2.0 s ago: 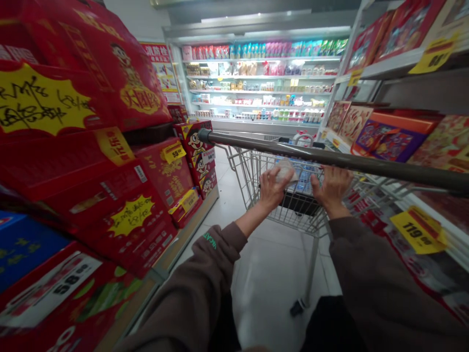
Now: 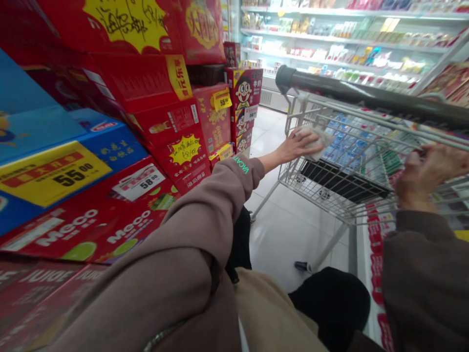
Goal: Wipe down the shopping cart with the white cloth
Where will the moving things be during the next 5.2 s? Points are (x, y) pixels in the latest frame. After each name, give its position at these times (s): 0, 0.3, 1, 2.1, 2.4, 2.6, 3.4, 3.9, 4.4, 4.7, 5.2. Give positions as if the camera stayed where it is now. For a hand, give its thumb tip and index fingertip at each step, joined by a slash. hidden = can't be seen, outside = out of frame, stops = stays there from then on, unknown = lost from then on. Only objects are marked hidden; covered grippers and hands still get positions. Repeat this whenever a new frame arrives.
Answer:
white cloth: (315, 141) (330, 130) (343, 128) (360, 154) (381, 151) (395, 159) (417, 191) (395, 192) (381, 184) (409, 169) (398, 161)
wire shopping cart: (341, 161) (345, 158) (351, 157) (353, 162) (353, 163) (354, 159) (369, 159) (372, 158) stops
left hand: (308, 146)/(320, 145) (316, 134)/(334, 131) (335, 134)/(358, 133) (349, 158)/(371, 160) (364, 161)/(396, 160) (371, 167)/(410, 165) (406, 198)/(436, 202) (386, 197)/(406, 202) (375, 189)/(394, 192) (392, 177)/(421, 174) (384, 169)/(412, 166)
right hand: (412, 150)/(411, 150) (412, 143)/(405, 149) (425, 150)/(415, 139) (452, 152)/(416, 141) (450, 171)/(435, 150) outside/(454, 157) outside outside outside outside outside/(464, 180)

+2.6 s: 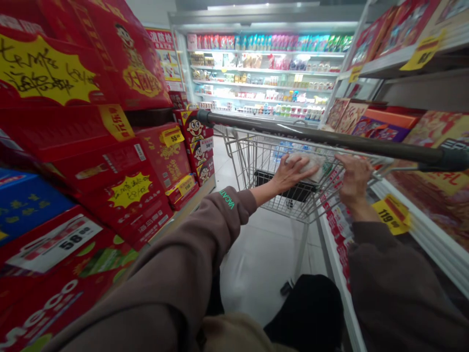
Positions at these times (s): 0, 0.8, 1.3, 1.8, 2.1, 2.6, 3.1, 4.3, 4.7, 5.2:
white cloth: (308, 164) (331, 184) (322, 189) (312, 185) (321, 170) (312, 165) (296, 162) (266, 175) (256, 167) (253, 175)
wire shopping cart: (282, 170) (289, 168) (292, 167) (292, 167) (294, 168) (294, 168) (293, 169) (289, 169) stops
left hand: (297, 174)/(317, 167) (327, 192)/(344, 190) (317, 195)/(331, 195) (309, 190)/(322, 189) (314, 178)/(329, 172) (307, 173)/(321, 167) (291, 171)/(305, 165) (263, 177)/(273, 174) (253, 173)/(263, 169) (251, 178)/(260, 173)
right hand: (347, 171)/(334, 157) (385, 194)/(375, 175) (378, 195)/(368, 176) (365, 185)/(354, 171) (366, 183)/(354, 170) (356, 181)/(344, 170) (344, 180)/(333, 171) (314, 178)/(308, 171) (307, 178)/(301, 171) (304, 181)/(298, 174)

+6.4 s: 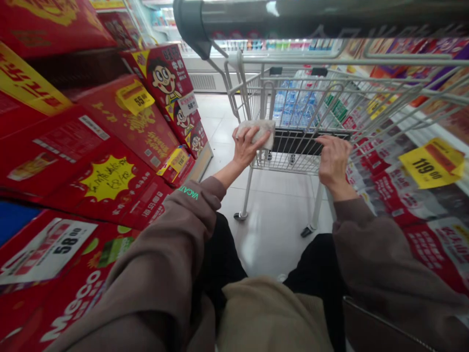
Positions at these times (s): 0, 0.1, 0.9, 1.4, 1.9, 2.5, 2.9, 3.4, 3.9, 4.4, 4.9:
white cloth: (258, 133) (257, 130) (271, 149) (285, 148) (293, 147) (318, 142) (331, 142) (341, 134) (351, 133) (338, 146) (332, 151)
wire shopping cart: (304, 119) (304, 118) (304, 120) (311, 119) (317, 119) (321, 116) (320, 115) (314, 112) (314, 112) (318, 111) (316, 116)
left hand: (256, 141)/(263, 134) (256, 139)/(263, 132) (269, 154)/(279, 150) (284, 152)/(295, 149) (290, 151)/(302, 148) (314, 149)/(327, 147) (329, 150)/(341, 148) (337, 145)/(349, 142) (348, 144)/(359, 140) (336, 156)/(347, 151) (332, 160)/(344, 158)
right hand: (326, 148)/(312, 141) (322, 151)/(309, 144) (333, 158)/(319, 152) (343, 164)/(328, 156) (369, 173)/(350, 163) (371, 159)/(354, 150) (366, 154)/(355, 142) (384, 139)/(371, 127) (411, 134)/(379, 122) (432, 131)/(383, 117) (404, 146)/(384, 129)

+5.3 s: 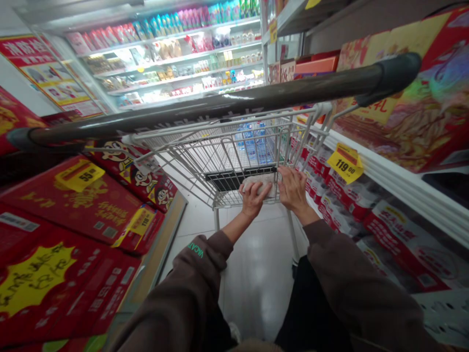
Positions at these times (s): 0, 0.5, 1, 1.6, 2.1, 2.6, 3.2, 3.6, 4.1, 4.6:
white cloth: (257, 186) (264, 183) (261, 189) (264, 197) (252, 207) (243, 211) (229, 208) (223, 212) (207, 217) (201, 211)
wire shopping cart: (238, 159) (241, 156) (239, 160) (236, 164) (236, 169) (233, 170) (236, 169) (236, 171) (232, 171) (231, 171)
left hand: (260, 190)/(270, 186) (267, 189)/(274, 184) (264, 196)/(272, 192) (268, 204)/(276, 203) (255, 210)/(261, 208) (243, 212)/(249, 211) (232, 212)/(238, 210) (226, 216)/(232, 215) (210, 216)/(216, 213) (203, 213)/(208, 209)
right hand: (280, 181)/(276, 169) (279, 180)/(275, 176) (283, 185)/(279, 181) (283, 191)/(278, 183) (283, 198)/(278, 189) (284, 201)/(279, 194) (285, 200)/(281, 198) (286, 201)/(284, 200) (283, 204)/(279, 198) (229, 209)/(232, 198)

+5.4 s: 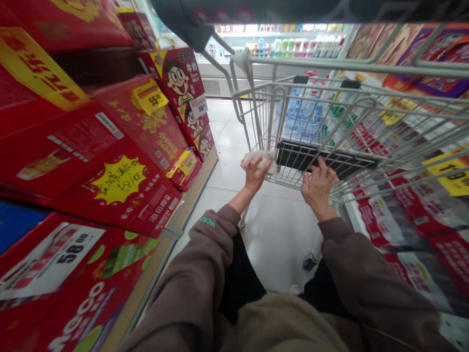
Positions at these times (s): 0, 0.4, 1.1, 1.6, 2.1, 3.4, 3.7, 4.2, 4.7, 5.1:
white cloth: (260, 160) (263, 166) (266, 174) (270, 180) (273, 179) (327, 178) (329, 189) (341, 174) (274, 131) (346, 141)
wire shopping cart: (322, 132) (322, 131) (321, 130) (321, 133) (322, 138) (329, 131) (329, 129) (333, 129) (330, 130) (355, 129)
left hand: (264, 165)/(267, 162) (264, 171)/(269, 168) (267, 176)/(274, 173) (270, 184)/(278, 181) (274, 184)/(280, 180) (323, 186)/(335, 185) (328, 195)/(338, 193) (341, 181)/(352, 182) (274, 142)/(270, 125) (342, 148)/(360, 141)
right hand: (304, 174)/(306, 168) (301, 172)/(306, 169) (299, 171)/(304, 170) (303, 172)/(305, 171) (317, 170)/(313, 168) (374, 191)/(367, 184) (378, 194)/(370, 188) (402, 194)/(395, 185) (416, 193)/(410, 183) (423, 176)/(419, 162)

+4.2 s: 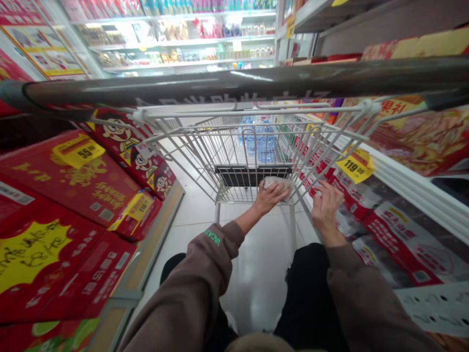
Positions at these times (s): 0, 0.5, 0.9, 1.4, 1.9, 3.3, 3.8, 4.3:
white cloth: (278, 187) (202, 165) (258, 163) (103, 157) (55, 155) (159, 80) (186, 96) (231, 116)
wire shopping cart: (254, 154) (248, 155) (245, 157) (204, 163) (183, 176) (234, 156) (224, 166) (215, 161)
left hand: (280, 193)/(290, 192) (206, 174)/(197, 161) (258, 169)/(267, 161) (123, 160)/(92, 146) (91, 166)/(18, 146) (154, 111)/(170, 89) (180, 103)/(206, 104) (236, 116)/(242, 106)
right hand: (316, 196)/(312, 189) (320, 194)/(315, 186) (296, 185)/(291, 174) (210, 181)/(202, 166) (136, 114)/(156, 89) (365, 42)/(305, 91) (400, 48)/(344, 94) outside/(408, 87)

